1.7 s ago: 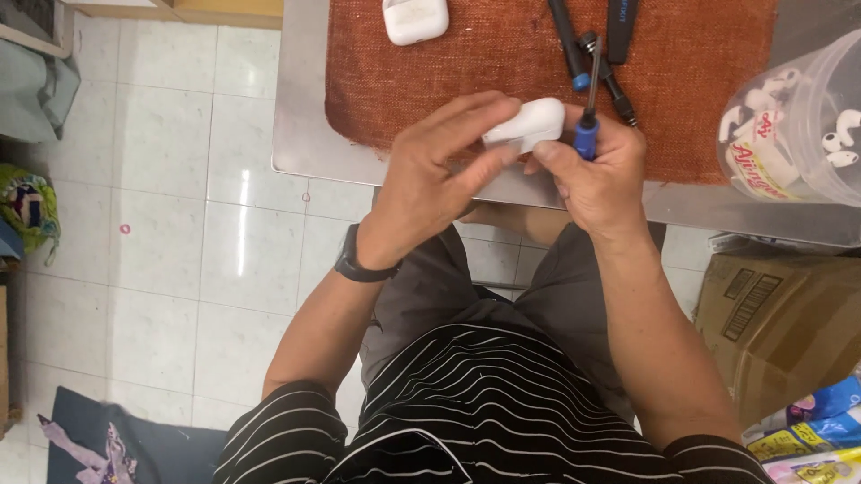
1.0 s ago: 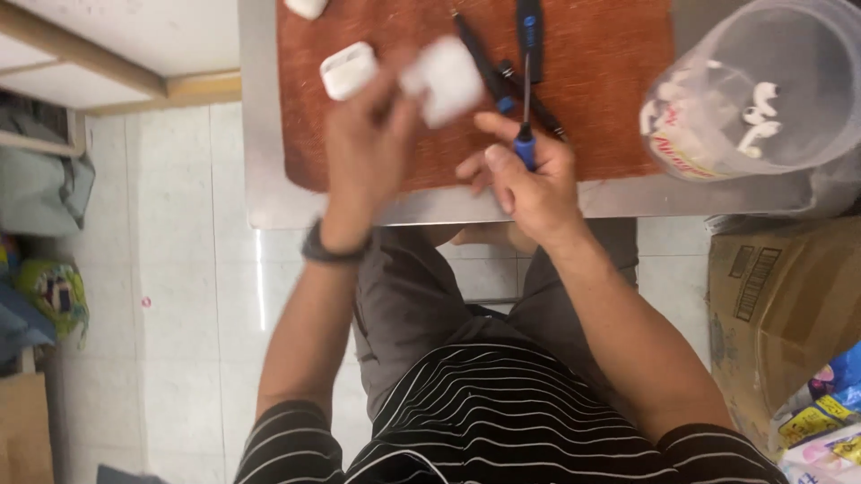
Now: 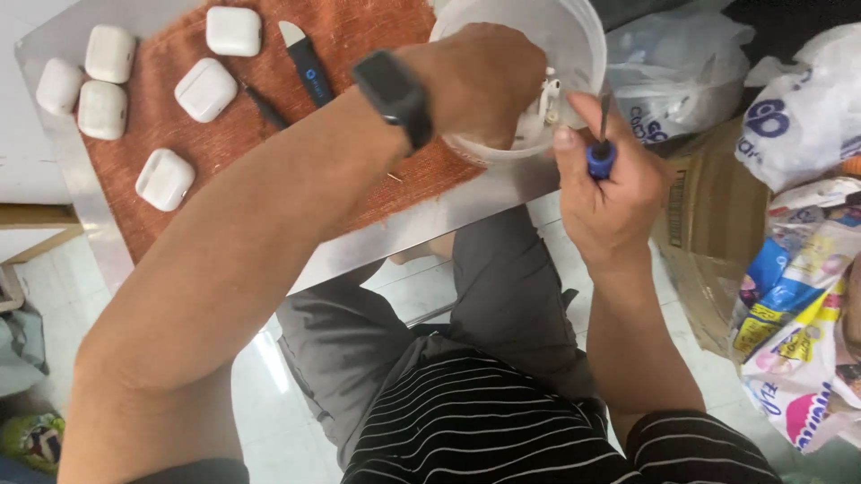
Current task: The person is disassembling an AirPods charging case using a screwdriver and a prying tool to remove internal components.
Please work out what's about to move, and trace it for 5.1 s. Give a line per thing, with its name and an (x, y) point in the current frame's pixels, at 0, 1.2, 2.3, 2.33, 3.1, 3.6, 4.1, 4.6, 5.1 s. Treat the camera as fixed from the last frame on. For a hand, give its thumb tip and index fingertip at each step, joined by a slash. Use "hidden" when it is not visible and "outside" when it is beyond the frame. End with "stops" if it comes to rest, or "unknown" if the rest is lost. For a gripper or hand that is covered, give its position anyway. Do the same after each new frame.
blue-handled flat screwdriver: (601, 145) (329, 172) (332, 210) (333, 209) (355, 187) (355, 188) (354, 217) (356, 221) (356, 205)
white AirPods Pro charging case: hidden (267, 206) (247, 263) (247, 260) (272, 231) (274, 229) (282, 265) (285, 274) (286, 287)
left hand: (502, 117)/(497, 109) (279, 251)/(227, 195) (161, 264)/(234, 283) (153, 272)/(239, 276) (261, 264)/(191, 212) (235, 256)/(226, 220) (234, 267)/(225, 238) (236, 287)/(233, 252) (229, 300)/(242, 284)
right hand: (573, 132)/(580, 103) (299, 185)/(301, 212) (303, 258)/(306, 245) (304, 256)/(307, 242) (321, 222)/(323, 218) (323, 227)/(315, 208) (320, 271)/(314, 232) (311, 269)/(311, 249) (306, 282)/(299, 242)

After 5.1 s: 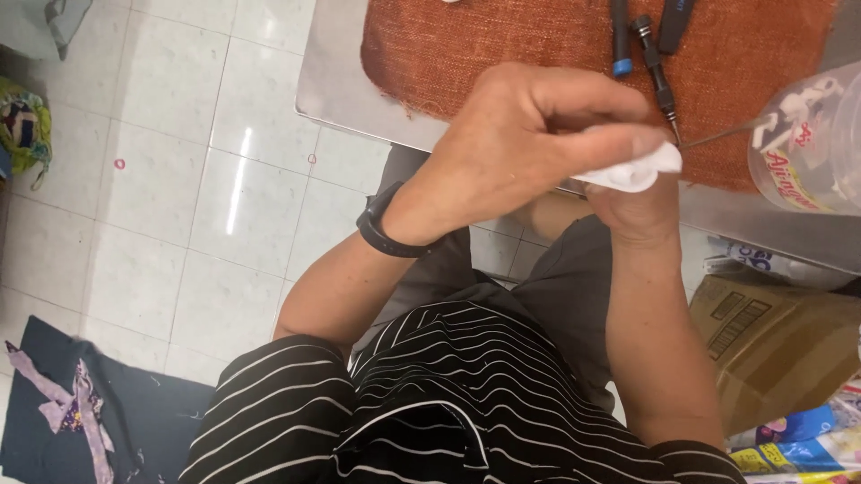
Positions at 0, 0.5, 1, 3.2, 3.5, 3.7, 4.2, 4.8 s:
blue-handled flat screwdriver: (700, 140) (654, 133) (665, 119) (749, 57) (690, 112) (696, 104) (660, 117) (666, 117)
white AirPods Pro charging case: (627, 167) (595, 122) (600, 110) hidden outside stops
small white AirPods charging case: hidden hidden hidden outside outside outside (744, 67) (710, 75)
left hand: (654, 143)/(659, 135) (626, 60)/(595, 122) (606, 109)/(623, 68) outside unknown
right hand: (561, 171)/(567, 130) (586, 161)/(572, 115) (595, 131)/(587, 118) (640, 101)/(626, 82) (667, 91)/(641, 58) (672, 91)/(639, 56) (594, 119)/(585, 106) (604, 116)/(587, 117)

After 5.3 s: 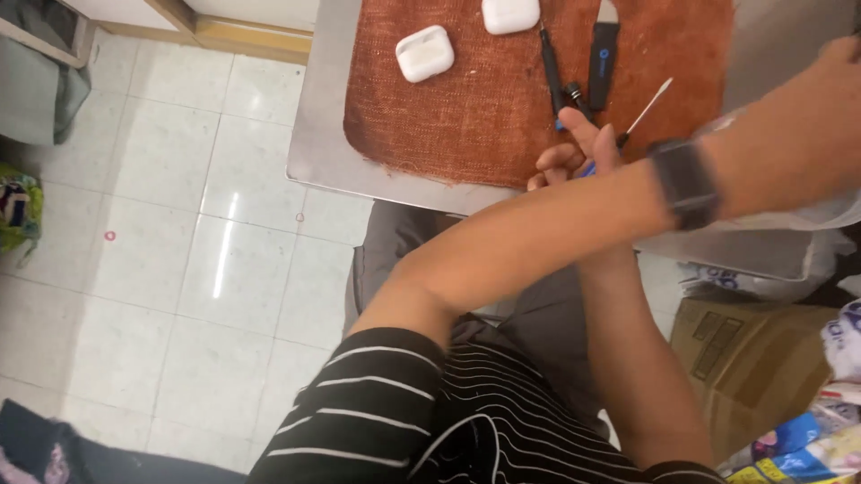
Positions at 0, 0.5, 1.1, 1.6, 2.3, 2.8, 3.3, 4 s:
blue-handled flat screwdriver: (622, 138) (619, 147) (586, 152) (579, 161) (583, 159) (587, 158) (596, 154) (576, 163)
white AirPods Pro charging case: (511, 12) (517, 72) (524, 145) (515, 152) (520, 152) (526, 150) hidden hidden
white AirPods case with removable outer shell: (424, 54) (424, 54) (424, 54) (424, 54) (424, 54) (424, 54) (424, 54) (451, 77)
right hand: (606, 139)/(562, 115) (607, 133)/(568, 111) (539, 162)/(530, 149) (529, 171)/(521, 149) (537, 166)/(526, 145) (539, 163)/(528, 147) (567, 158)/(541, 125) (539, 153)/(537, 126)

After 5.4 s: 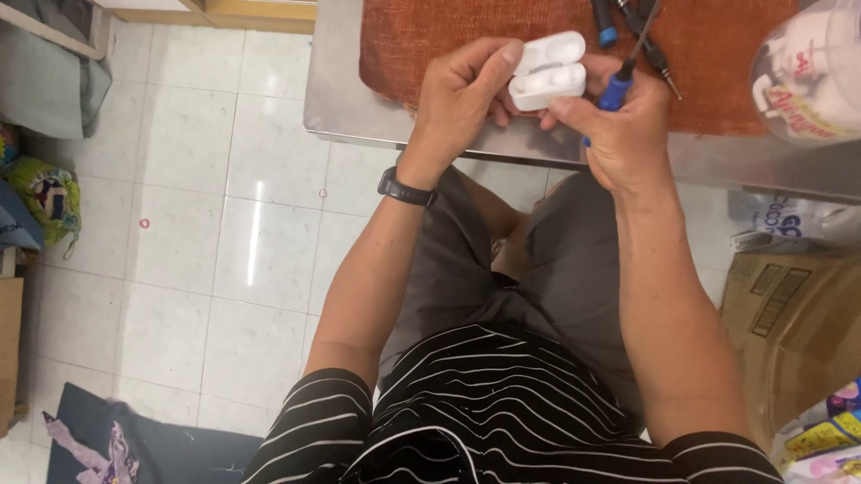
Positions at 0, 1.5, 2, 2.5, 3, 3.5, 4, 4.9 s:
blue-handled flat screwdriver: (622, 78) (621, 78) (584, 120) (590, 132) (597, 133) (623, 116) (633, 55) (638, 65)
white AirPods case with removable outer shell: (546, 81) (544, 51) (519, 86) (531, 81) (533, 84) (547, 79) (547, 59) (554, 52)
left hand: (516, 49)/(533, 64) (520, 52)/(527, 14) (509, 62)/(516, 51) (510, 70)/(512, 64) (514, 82)/(516, 80) (513, 87)/(527, 83) (533, 101)/(526, 79) (534, 86)/(531, 40)
right hand: (548, 100)/(556, 66) (535, 94)/(557, 48) (516, 117)/(535, 77) (533, 110)/(568, 58) (541, 110)/(568, 61) (557, 99)/(584, 44) (555, 79)/(567, 18) (555, 81)/(568, 33)

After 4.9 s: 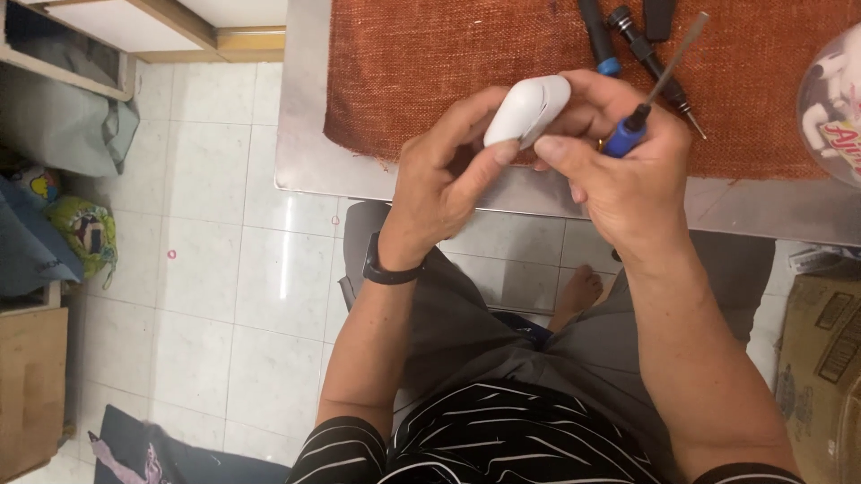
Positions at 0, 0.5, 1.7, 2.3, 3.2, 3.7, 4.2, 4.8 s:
blue-handled flat screwdriver: (638, 118) (614, 125) (613, 133) (599, 122) (602, 172) (599, 168) (585, 160) (556, 167)
white AirPods case with removable outer shell: (527, 113) (507, 143) (490, 139) (475, 141) (464, 141) (465, 142) (473, 139) (469, 129)
left hand: (510, 148)/(504, 95) (466, 124)/(492, 84) (509, 158)/(501, 85) (485, 141)/(488, 68) (470, 126)/(476, 90) (481, 129)/(478, 88) (486, 101)/(501, 91) (479, 110)/(475, 66)
right hand: (537, 139)/(550, 81) (537, 139)/(528, 110) (532, 147)/(528, 117) (523, 121)/(512, 93) (608, 173)/(592, 156) (608, 170)/(590, 156) (581, 163)/(563, 143) (549, 172)/(535, 142)

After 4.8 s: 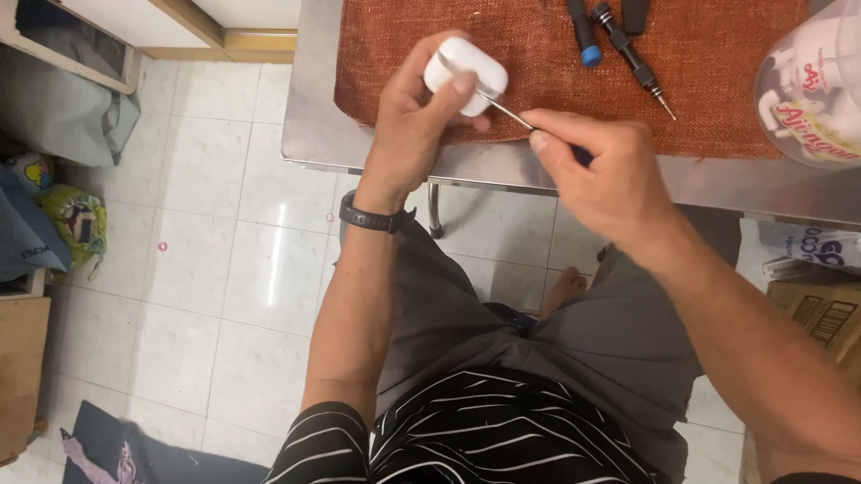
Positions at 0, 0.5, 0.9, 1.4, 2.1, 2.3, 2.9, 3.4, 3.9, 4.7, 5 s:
blue-handled flat screwdriver: (542, 134) (521, 115) (585, 52) (600, 33) (635, 21) (645, 14) (655, 11) (644, 29) (622, 43) outside (656, 13)
white AirPods case with removable outer shell: (465, 77) (467, 63) (493, 61) (508, 70) (496, 74) (486, 72) (444, 57) stops
white inner case assembly with lid: hidden hidden hidden (542, 41) (571, 20) (583, 12) (589, 9) (571, 24) (549, 46) (521, 39) (506, 95)
small silver battery with yellow tape: hidden hidden hidden (520, 75) (547, 50) stops
left hand: (474, 77)/(472, 40) (480, 83)/(468, 33) (497, 77)/(494, 25) (514, 84)/(515, 37) (500, 100)/(508, 30) (489, 99)/(497, 54) (489, 75)/outside (572, 72)/outside (582, 95)/outside (514, 69)/(510, 38) (494, 112)/(486, 88)
right hand: (535, 139)/(524, 112) (524, 118)/(514, 95) (534, 75)/(544, 49) (555, 46)/(555, 42) (594, 20)/(582, 26) (607, 14)/(597, 19) (613, 14)/(604, 6) (612, 21)/(589, 11) (580, 54)/(572, 30) outside (654, 26)/outside

